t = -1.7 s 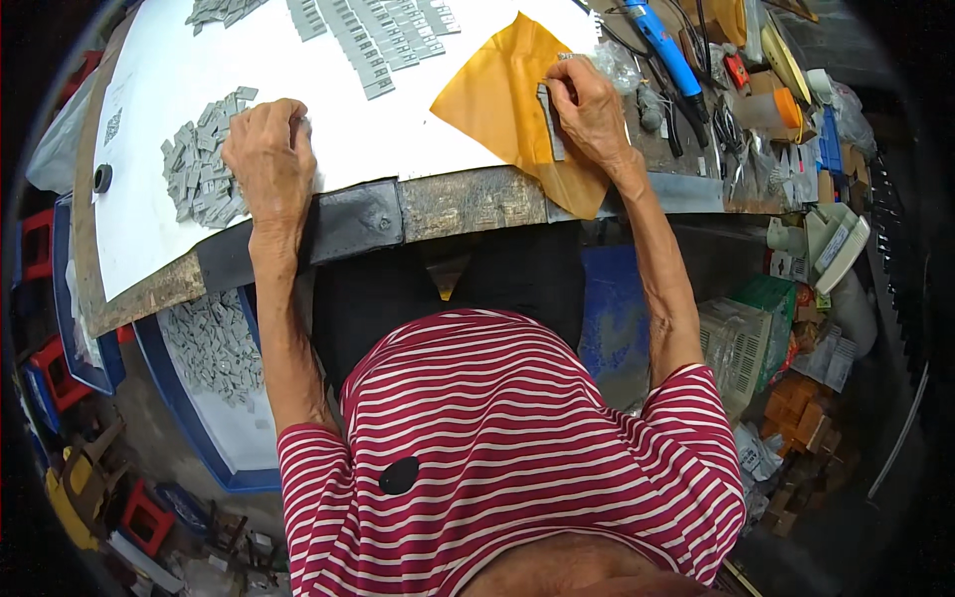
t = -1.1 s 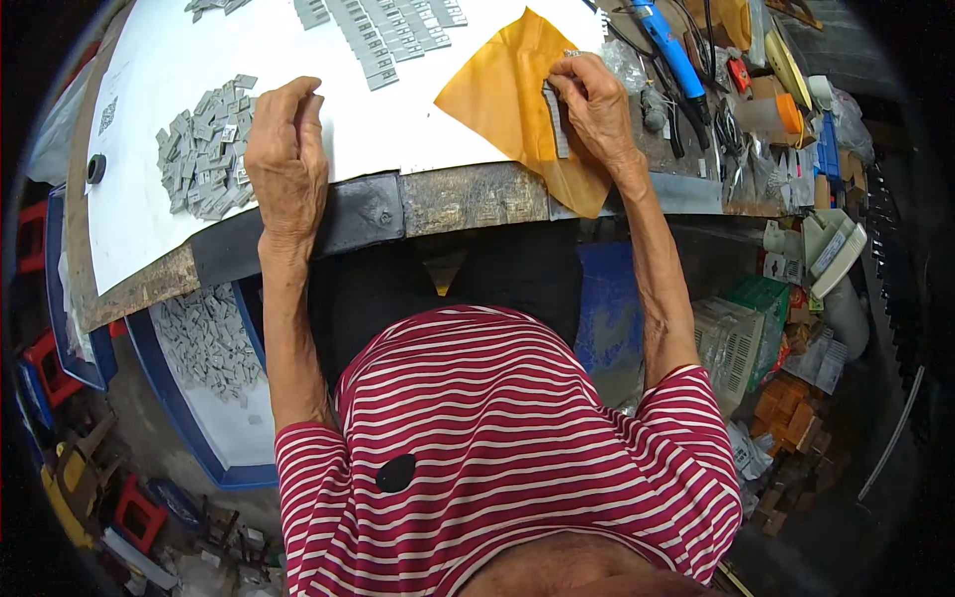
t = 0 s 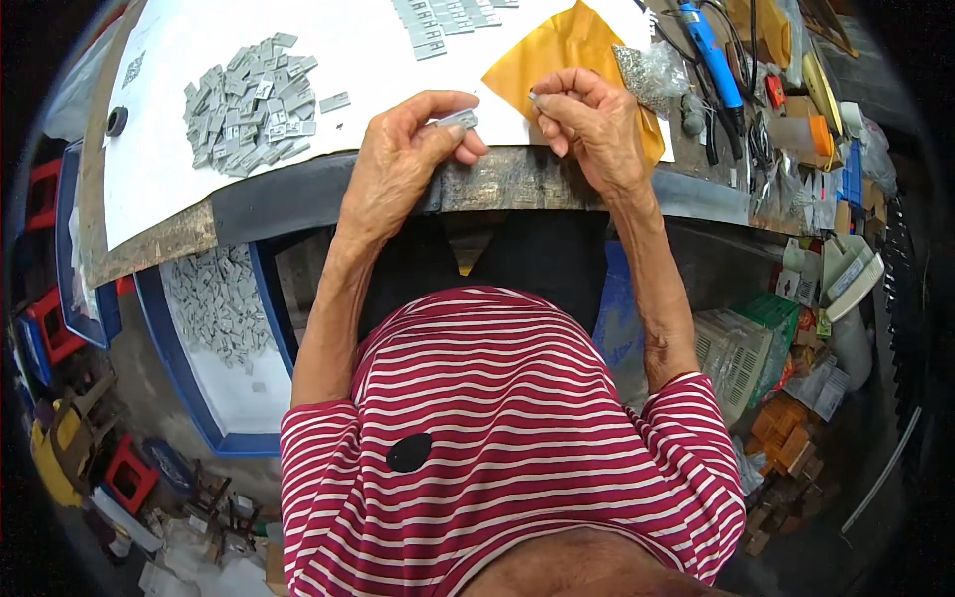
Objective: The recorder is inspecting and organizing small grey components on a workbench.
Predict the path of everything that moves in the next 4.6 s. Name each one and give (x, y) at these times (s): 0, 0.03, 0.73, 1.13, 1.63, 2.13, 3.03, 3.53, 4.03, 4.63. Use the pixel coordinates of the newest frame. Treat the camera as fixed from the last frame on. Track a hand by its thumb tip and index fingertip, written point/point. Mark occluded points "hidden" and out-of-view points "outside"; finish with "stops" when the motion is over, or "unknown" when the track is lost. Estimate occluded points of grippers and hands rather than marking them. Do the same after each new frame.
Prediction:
small grey rectangular plate: (457, 121) (457, 121) (450, 119) (464, 119) (475, 129) (477, 132) (448, 89) (373, 3) stops
tiny metal clip: (533, 97) (530, 98) (485, 116) (486, 117) (488, 128) hidden hidden hidden hidden hidden
left hand: (463, 128)/(476, 105) (465, 130)/(478, 105) (448, 119)/(464, 107) (468, 125)/(478, 111) (463, 127)/(476, 109) (469, 128)/(478, 116) (438, 98)/(432, 79) (373, 5)/outside (366, 7)/outside (362, 1)/outside
right hand: (543, 100)/(534, 92) (540, 101)/(532, 93) (497, 118)/(489, 111) (499, 118)/(492, 110) (496, 129)/(495, 118) (495, 128)/(487, 121) (507, 99)/(487, 102) (515, 146)/(499, 141) (541, 158)/(525, 152) (568, 158)/(552, 152)

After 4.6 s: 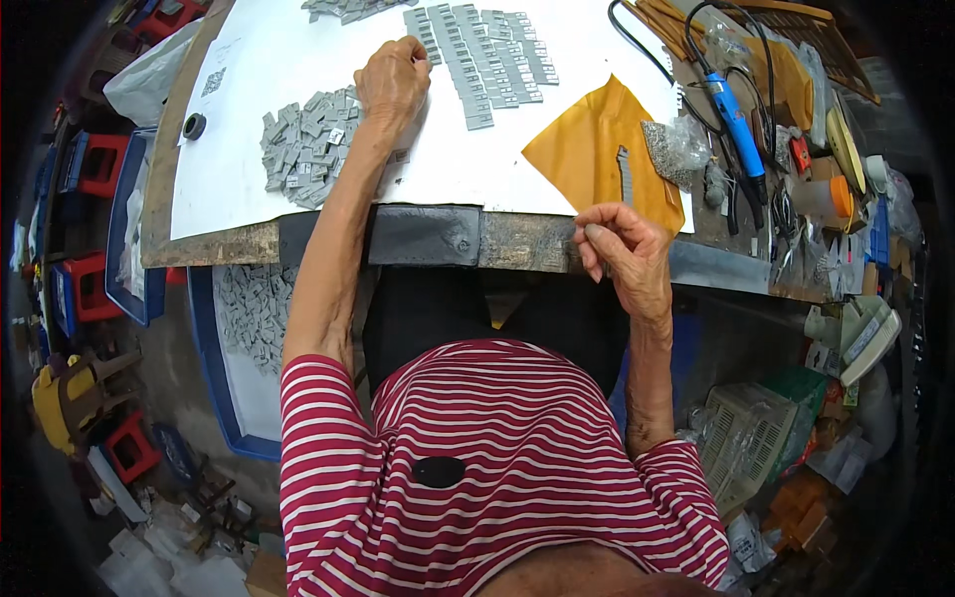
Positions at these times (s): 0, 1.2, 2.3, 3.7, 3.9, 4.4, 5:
tiny metal clip: hidden hidden (600, 155) hidden (525, 186) (523, 193) hidden
left hand: (425, 63)/(423, 61) (441, 140)/(448, 130) (373, 117)/(370, 108) (518, 185)/(516, 187) (516, 184)/(516, 183) (500, 177)/(504, 172) (502, 183)/(507, 180)
right hand: (591, 226)/(577, 220) (629, 149)/(630, 144) (608, 158)/(600, 158) (530, 189)/(531, 190) (530, 189)/(534, 188) (531, 194)/(530, 202) (529, 194)/(529, 203)

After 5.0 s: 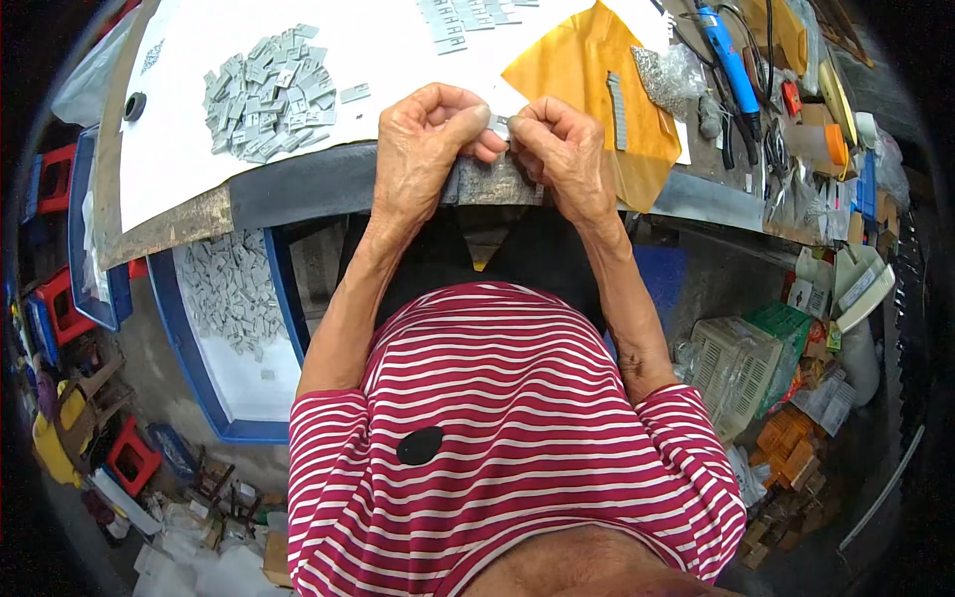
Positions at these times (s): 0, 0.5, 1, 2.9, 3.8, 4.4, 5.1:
small grey rectangular plate: (498, 127) (495, 127) (493, 123) (395, 10) outside stops
left hand: (484, 110)/(488, 107) (484, 114)/(490, 105) (481, 129)/(484, 106) (389, 14)/(381, 6) outside (387, 1)/outside (384, 5)/outside
right hand: (514, 122)/(514, 132) (514, 121)/(509, 130) (519, 115)/(513, 127) (508, 146)/(503, 149) (508, 149)/(500, 149) stops

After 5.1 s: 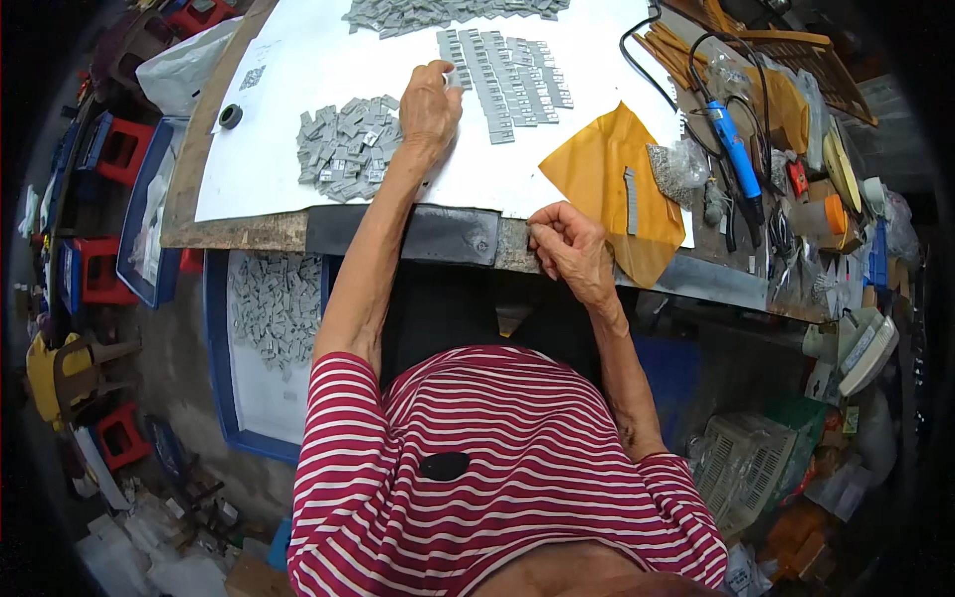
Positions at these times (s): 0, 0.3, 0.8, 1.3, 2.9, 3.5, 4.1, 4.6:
small grey rectangular plate: hidden (429, 158) hidden hidden (427, 187) hidden hidden hidden
tiny metal clip: hidden hidden hidden hidden hidden (642, 160) (637, 169) (607, 174)
left hand: (455, 91)/(448, 73) (413, 122)/(414, 110) (429, 158)/(429, 151) (433, 171)/(431, 163) (448, 176)/(443, 167) (443, 170)/(438, 162) (439, 169)/(438, 157) (469, 182)/(483, 172)
right hand: (535, 228)/(532, 228) (539, 224)/(538, 221) (533, 232)/(534, 228) (572, 220)/(574, 212) (638, 169)/(640, 165) (646, 163)/(645, 173) (643, 166)/(639, 171) (607, 183)/(608, 180)

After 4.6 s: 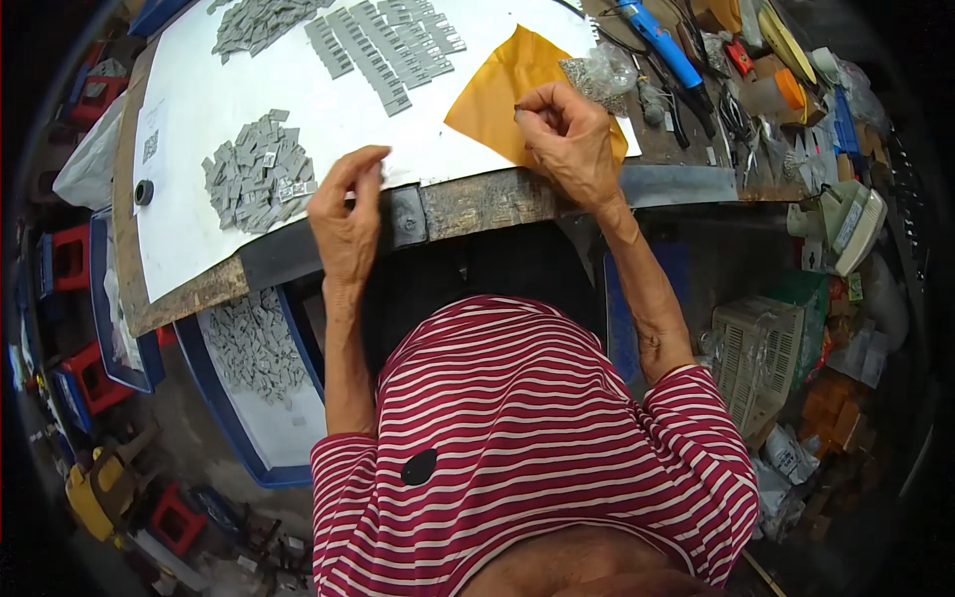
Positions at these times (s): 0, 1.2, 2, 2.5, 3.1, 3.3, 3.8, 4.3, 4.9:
tiny metal clip: (518, 107) hidden hidden hidden hidden (447, 127) (451, 132) (456, 136) (474, 124)
left hand: (374, 169)/(384, 153) (446, 143)/(456, 140) (446, 142)/(458, 134) (452, 150)/(459, 141) (432, 129)/(447, 139) (437, 129)/(448, 144) (438, 130)/(450, 148) (443, 136)/(454, 151) (453, 144)/(463, 138)
right hand: (519, 117)/(521, 114) (471, 145)/(462, 131) (473, 128)/(467, 123) (471, 135)/(465, 128) (472, 150)/(451, 124) (472, 142)/(456, 128) (461, 140)/(460, 134) (468, 136)/(462, 139) (482, 124)/(483, 127)

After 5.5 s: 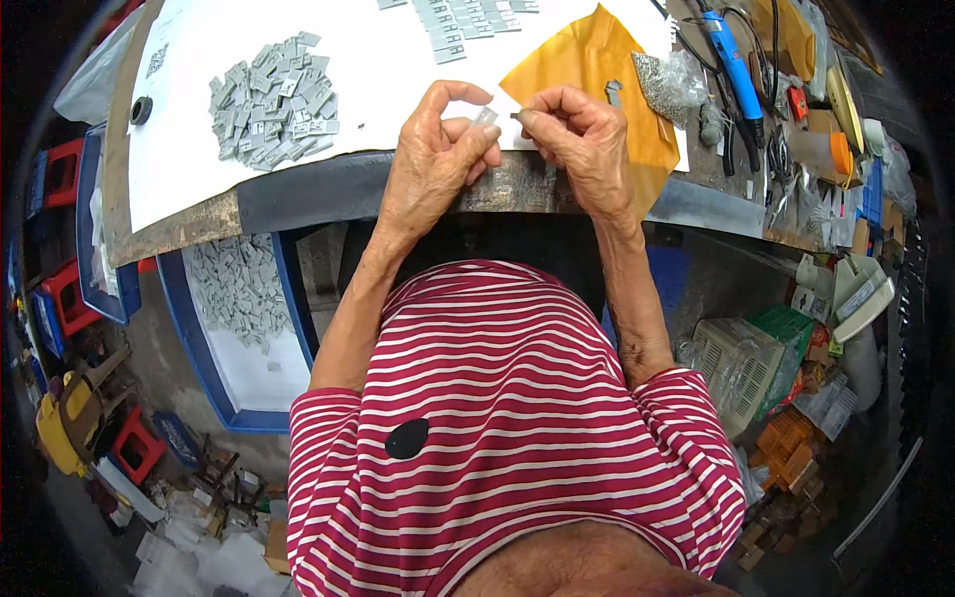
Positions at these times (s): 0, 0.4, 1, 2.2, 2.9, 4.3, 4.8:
small grey rectangular plate: (483, 121) (498, 129) (500, 135) (420, 56) (399, 19) stops
left hand: (493, 126)/(494, 107) (505, 134)/(518, 120) (508, 141)/(509, 124) (423, 58)/(415, 44) (394, 25)/(386, 15) (282, 92)/(288, 80) (330, 105)/(325, 93)
right hand: (524, 117)/(524, 119) (524, 127)/(523, 129) (518, 131)/(512, 131) (506, 134)/(498, 126) (501, 148)/(498, 138) (651, 451)/(621, 459) (665, 454)/(646, 467)

